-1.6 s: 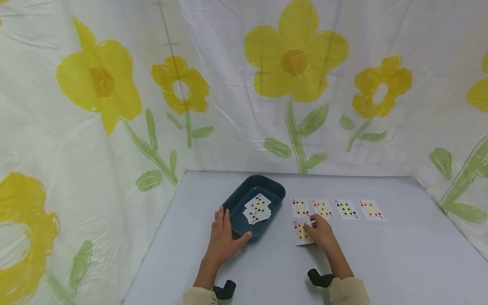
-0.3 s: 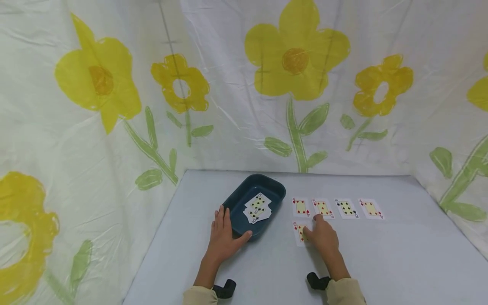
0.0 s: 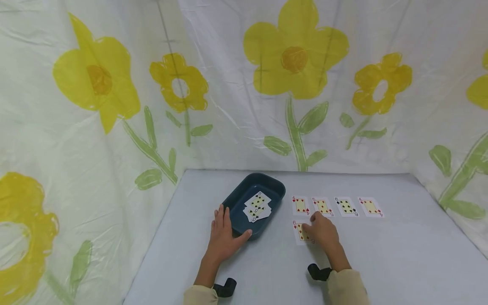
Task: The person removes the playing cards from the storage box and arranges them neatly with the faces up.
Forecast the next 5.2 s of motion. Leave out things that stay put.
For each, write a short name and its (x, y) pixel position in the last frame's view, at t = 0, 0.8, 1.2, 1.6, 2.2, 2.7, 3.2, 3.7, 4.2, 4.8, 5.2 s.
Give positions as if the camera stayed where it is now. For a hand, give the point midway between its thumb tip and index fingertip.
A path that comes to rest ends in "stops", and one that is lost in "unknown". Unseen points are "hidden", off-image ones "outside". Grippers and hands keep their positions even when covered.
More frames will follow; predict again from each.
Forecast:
nine of spades card: (258, 203) (258, 203) (258, 203) (255, 206) (257, 207) (257, 205) (257, 198) (262, 197) (290, 201) (318, 223) (327, 230)
right hand: (305, 225) (265, 194) (259, 196) (257, 201) (255, 203) (255, 203) (254, 196) (262, 195) (290, 202) (319, 224) (329, 232)

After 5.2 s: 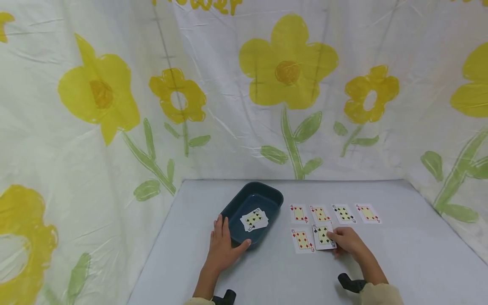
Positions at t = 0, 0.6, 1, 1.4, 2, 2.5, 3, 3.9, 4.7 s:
right hand: (327, 239) (334, 244) stops

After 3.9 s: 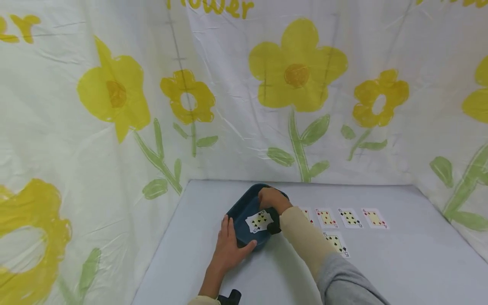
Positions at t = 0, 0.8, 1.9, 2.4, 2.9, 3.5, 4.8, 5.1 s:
ten of spades card: (259, 221) (259, 222) (262, 221) (264, 214) (274, 219) (297, 236) (363, 246) (363, 246)
right hand: (258, 208) (256, 220) (260, 216) (265, 211) (275, 218) (298, 236) (368, 248) (370, 249)

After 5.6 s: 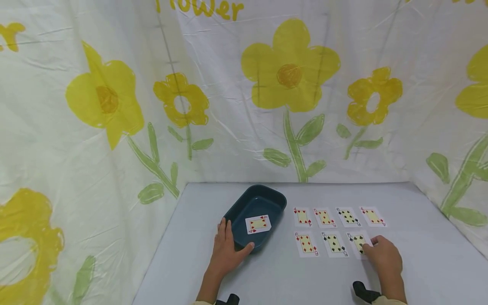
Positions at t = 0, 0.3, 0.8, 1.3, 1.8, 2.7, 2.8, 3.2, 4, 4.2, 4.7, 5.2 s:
six of hearts card: (258, 225) (258, 225) (258, 225) (258, 225) (258, 225) (258, 225) (258, 225) (258, 225) (254, 224) (253, 221) (253, 217) (255, 210)
right hand: (368, 249) (369, 248) (368, 247) (349, 221) (310, 199) (262, 204) (260, 207) (256, 216) (256, 219) (254, 218) (254, 215) (259, 207)

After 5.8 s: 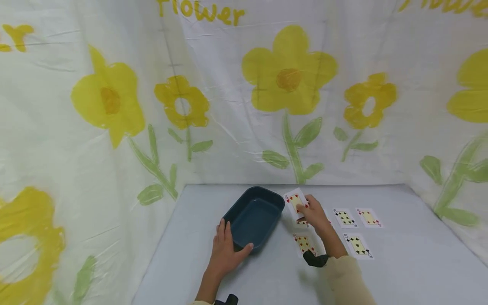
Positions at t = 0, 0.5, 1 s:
six of hearts card: (297, 204) (347, 223) hidden
right hand: (296, 203) (348, 223) unknown

